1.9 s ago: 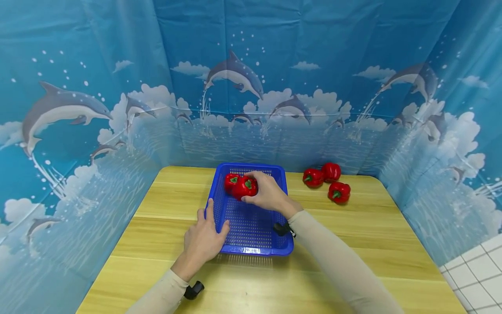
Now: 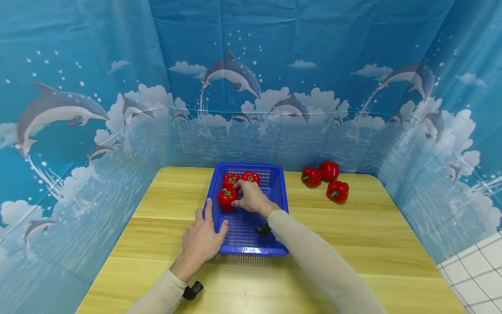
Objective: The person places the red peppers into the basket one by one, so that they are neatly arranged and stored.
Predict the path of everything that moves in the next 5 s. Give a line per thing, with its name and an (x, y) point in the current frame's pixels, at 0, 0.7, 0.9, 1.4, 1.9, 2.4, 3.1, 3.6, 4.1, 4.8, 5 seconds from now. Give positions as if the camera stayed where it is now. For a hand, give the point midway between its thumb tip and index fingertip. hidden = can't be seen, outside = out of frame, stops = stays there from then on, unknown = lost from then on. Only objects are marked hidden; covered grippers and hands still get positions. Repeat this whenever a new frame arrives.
right hand: (240, 196) (242, 195) (244, 194) (247, 189) (254, 185) (270, 179) (304, 174) (313, 175) stops

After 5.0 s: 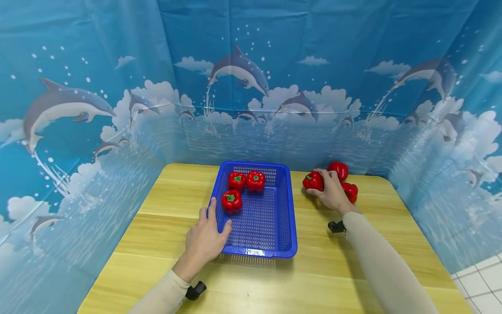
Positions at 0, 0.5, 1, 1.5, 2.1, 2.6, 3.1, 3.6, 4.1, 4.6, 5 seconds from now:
red bell pepper: (313, 182) (311, 181) (311, 181) (305, 180) (298, 179) (284, 180) (272, 181) (262, 185) (255, 190) (254, 194) (254, 198)
right hand: (319, 179) (319, 179) (318, 178) (313, 178) (305, 179) (292, 180) (279, 182) (270, 185) (263, 190) (262, 194) (264, 199)

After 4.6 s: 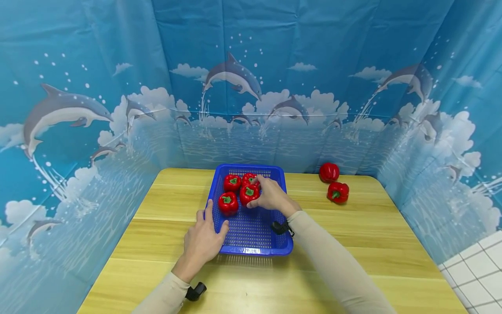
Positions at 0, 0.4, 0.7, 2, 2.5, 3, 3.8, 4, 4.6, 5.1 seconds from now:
right hand: (257, 195) (259, 199) (258, 200) (268, 188) (282, 183) (299, 183) (324, 190) (331, 193) (340, 193) (341, 193)

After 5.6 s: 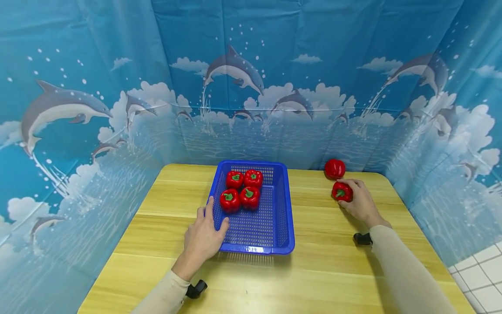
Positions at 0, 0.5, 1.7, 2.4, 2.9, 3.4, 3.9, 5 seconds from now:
red bell pepper: (342, 192) (340, 192) (332, 189) (322, 188) (314, 187) (305, 186) (293, 185) (254, 197)
right hand: (346, 191) (346, 191) (340, 190) (331, 188) (324, 188) (314, 187) (302, 185) (264, 196)

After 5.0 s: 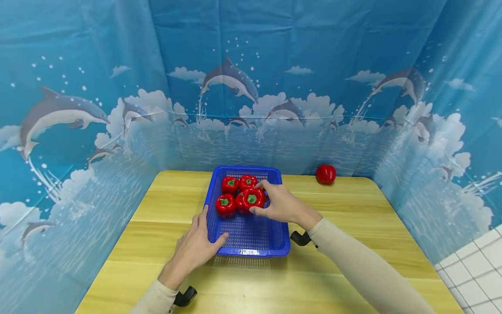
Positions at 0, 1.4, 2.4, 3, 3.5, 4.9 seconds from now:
red bell pepper: (251, 201) (228, 220) stops
right hand: (260, 200) (235, 222) (238, 215) (245, 209) (264, 195) (326, 173)

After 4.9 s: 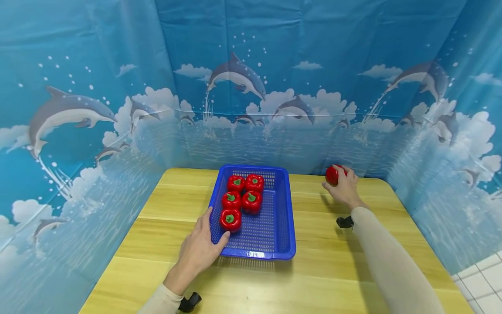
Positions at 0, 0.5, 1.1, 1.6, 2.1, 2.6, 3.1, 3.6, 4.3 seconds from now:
red bell pepper: (333, 175) (332, 175) (328, 179) (325, 184) (325, 188) (324, 188) (322, 191) (318, 195) (311, 201)
right hand: (336, 174) (339, 174) (336, 176) (331, 182) (330, 185) (328, 183) (326, 185) (321, 190) (315, 196)

